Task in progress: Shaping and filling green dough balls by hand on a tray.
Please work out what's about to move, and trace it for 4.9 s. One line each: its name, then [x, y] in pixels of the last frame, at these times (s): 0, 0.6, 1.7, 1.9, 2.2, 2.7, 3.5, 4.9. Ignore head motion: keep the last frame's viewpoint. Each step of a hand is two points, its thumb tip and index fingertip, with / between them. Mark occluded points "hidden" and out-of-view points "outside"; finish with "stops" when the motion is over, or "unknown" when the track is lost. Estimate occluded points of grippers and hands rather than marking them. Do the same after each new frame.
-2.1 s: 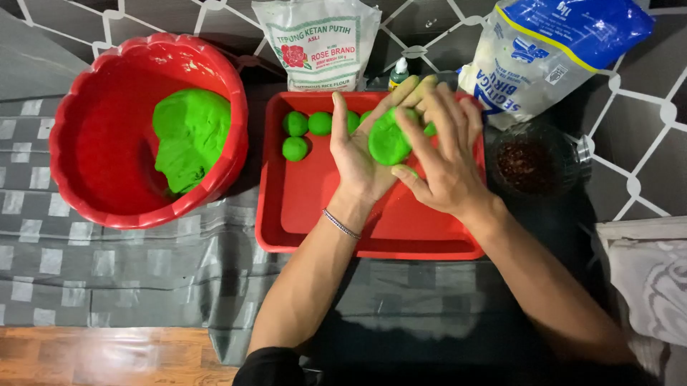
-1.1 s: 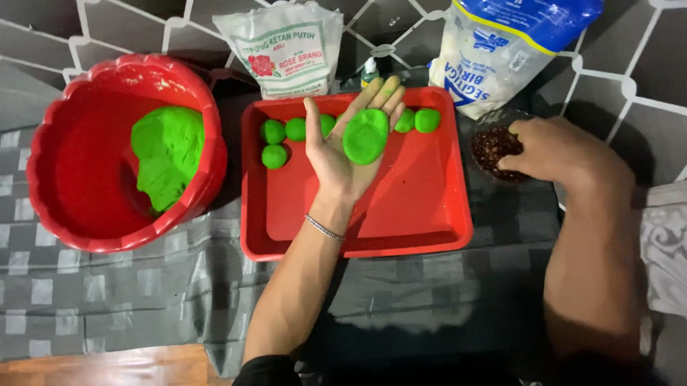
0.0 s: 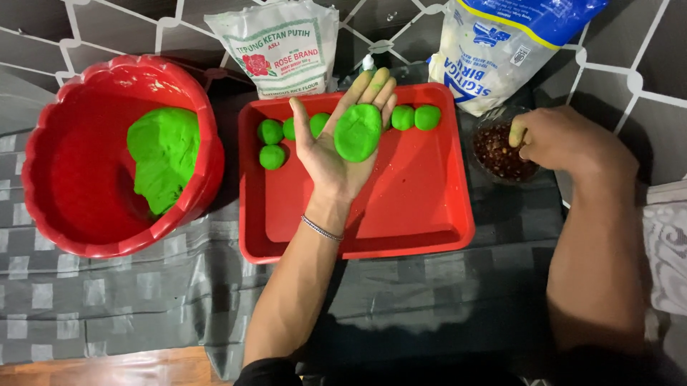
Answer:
right hand: [527, 151]/[515, 150] [525, 165]/[523, 162] [534, 155]/[526, 156] [534, 155]/[533, 161] [522, 144]/[511, 142] [387, 132]/[377, 124] [366, 138]/[355, 127] [373, 140]/[347, 128]

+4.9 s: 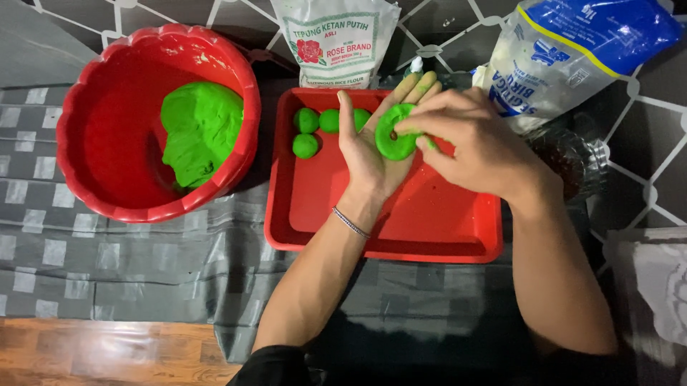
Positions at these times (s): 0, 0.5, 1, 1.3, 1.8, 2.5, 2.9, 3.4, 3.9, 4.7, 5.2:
right hand: [422, 143]/[399, 127] [420, 145]/[408, 123] [421, 139]/[415, 116] [484, 129]/[478, 86] [457, 155]/[439, 110] [401, 144]/[408, 130] [392, 153]/[402, 126] [414, 139]/[413, 127] [406, 144]/[405, 134] [460, 239]/[510, 228] [399, 162]/[399, 132]

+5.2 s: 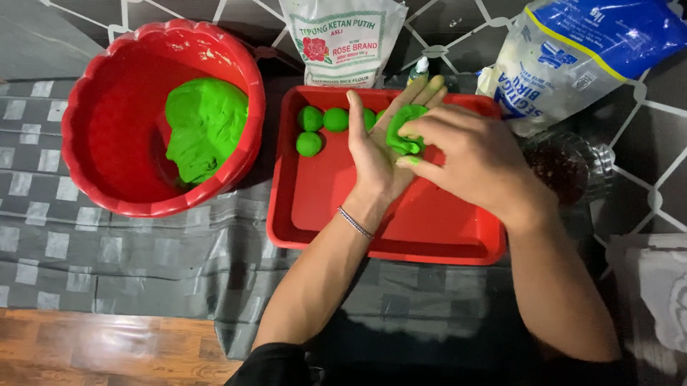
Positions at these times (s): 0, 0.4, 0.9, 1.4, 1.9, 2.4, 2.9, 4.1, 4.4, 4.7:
right hand: [402, 163]/[403, 133] [413, 131]/[409, 121] [406, 138]/[395, 131] [414, 133]/[418, 120] [410, 148]/[405, 134] [407, 141]/[409, 141] [442, 219]/[457, 216] [451, 190]/[421, 173] [461, 204]/[455, 192] [477, 199]/[456, 203]

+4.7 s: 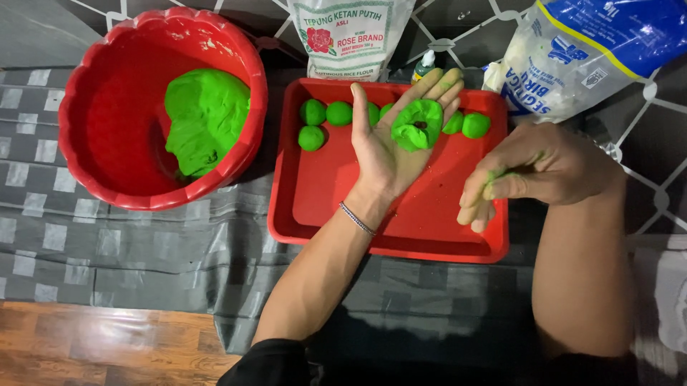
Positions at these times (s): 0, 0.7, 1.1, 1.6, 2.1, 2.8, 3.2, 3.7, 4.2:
flattened green dough piece: [416, 124] [415, 126] [413, 130] [419, 129] [413, 124] [412, 122] [410, 127] [405, 123] [403, 123]
left hand: [354, 84]/[440, 71] [353, 87]/[441, 74] [358, 88]/[440, 76] [357, 89]/[442, 76] [352, 87]/[436, 71] [348, 87]/[430, 75] [349, 86]/[434, 73] [341, 89]/[420, 67] [343, 88]/[424, 65]
right hand: [486, 198]/[464, 202] [424, 153]/[441, 127] [422, 120]/[422, 108] [417, 118]/[420, 102] [417, 136]/[418, 119] [430, 123]/[427, 95] [429, 126]/[419, 107] [424, 136]/[430, 80] [423, 133]/[432, 89]

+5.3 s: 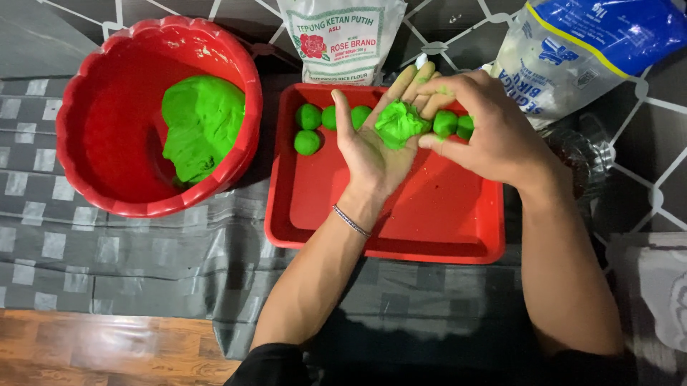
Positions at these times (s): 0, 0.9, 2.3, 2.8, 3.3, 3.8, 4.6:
flattened green dough piece: [399, 124] [403, 126] [407, 131] [408, 134] [411, 133] [413, 137] [428, 129]
left hand: [334, 91]/[417, 67] [340, 92]/[421, 70] [352, 92]/[430, 85] [357, 92]/[443, 84] [358, 92]/[439, 89] [364, 91]/[443, 93] [371, 91]/[451, 99]
right hand: [418, 148]/[421, 97] [426, 144]/[431, 84] [412, 131]/[417, 77] [415, 132]/[427, 73] [407, 138]/[429, 63] [403, 129]/[409, 89] [409, 148]/[400, 95]

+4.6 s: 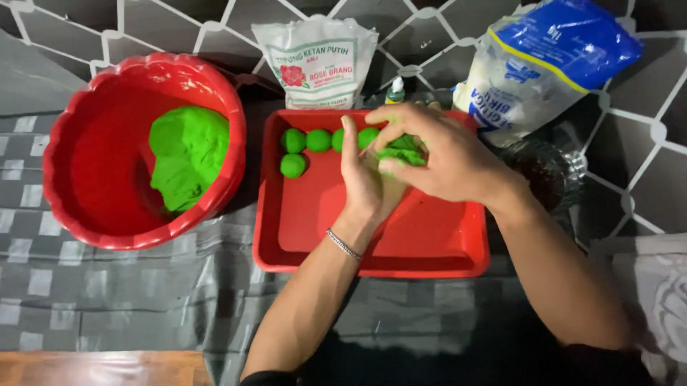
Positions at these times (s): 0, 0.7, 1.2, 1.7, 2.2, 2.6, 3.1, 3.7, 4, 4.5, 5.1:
flattened green dough piece: [401, 152] [399, 158] [398, 157] [397, 156] [398, 157] [394, 154] [392, 154] [390, 154] [391, 153] [389, 152] [382, 150]
left hand: [345, 119]/[421, 124] [339, 115]/[412, 114] [336, 113]/[411, 113] [333, 119]/[406, 115] [331, 119]/[405, 111] [333, 129]/[403, 115] [325, 124]/[410, 105] [323, 120]/[408, 103] [323, 123]/[405, 103] [318, 124]/[402, 100] [311, 125]/[393, 99]
right hand: [385, 171]/[372, 123] [373, 162]/[368, 135] [375, 163]/[373, 140] [374, 166]/[369, 127] [381, 162]/[373, 112] [379, 171]/[382, 97] [382, 167]/[389, 107] [395, 150]/[397, 101] [404, 143]/[407, 95] [411, 152]/[410, 115] [411, 160]/[403, 119]

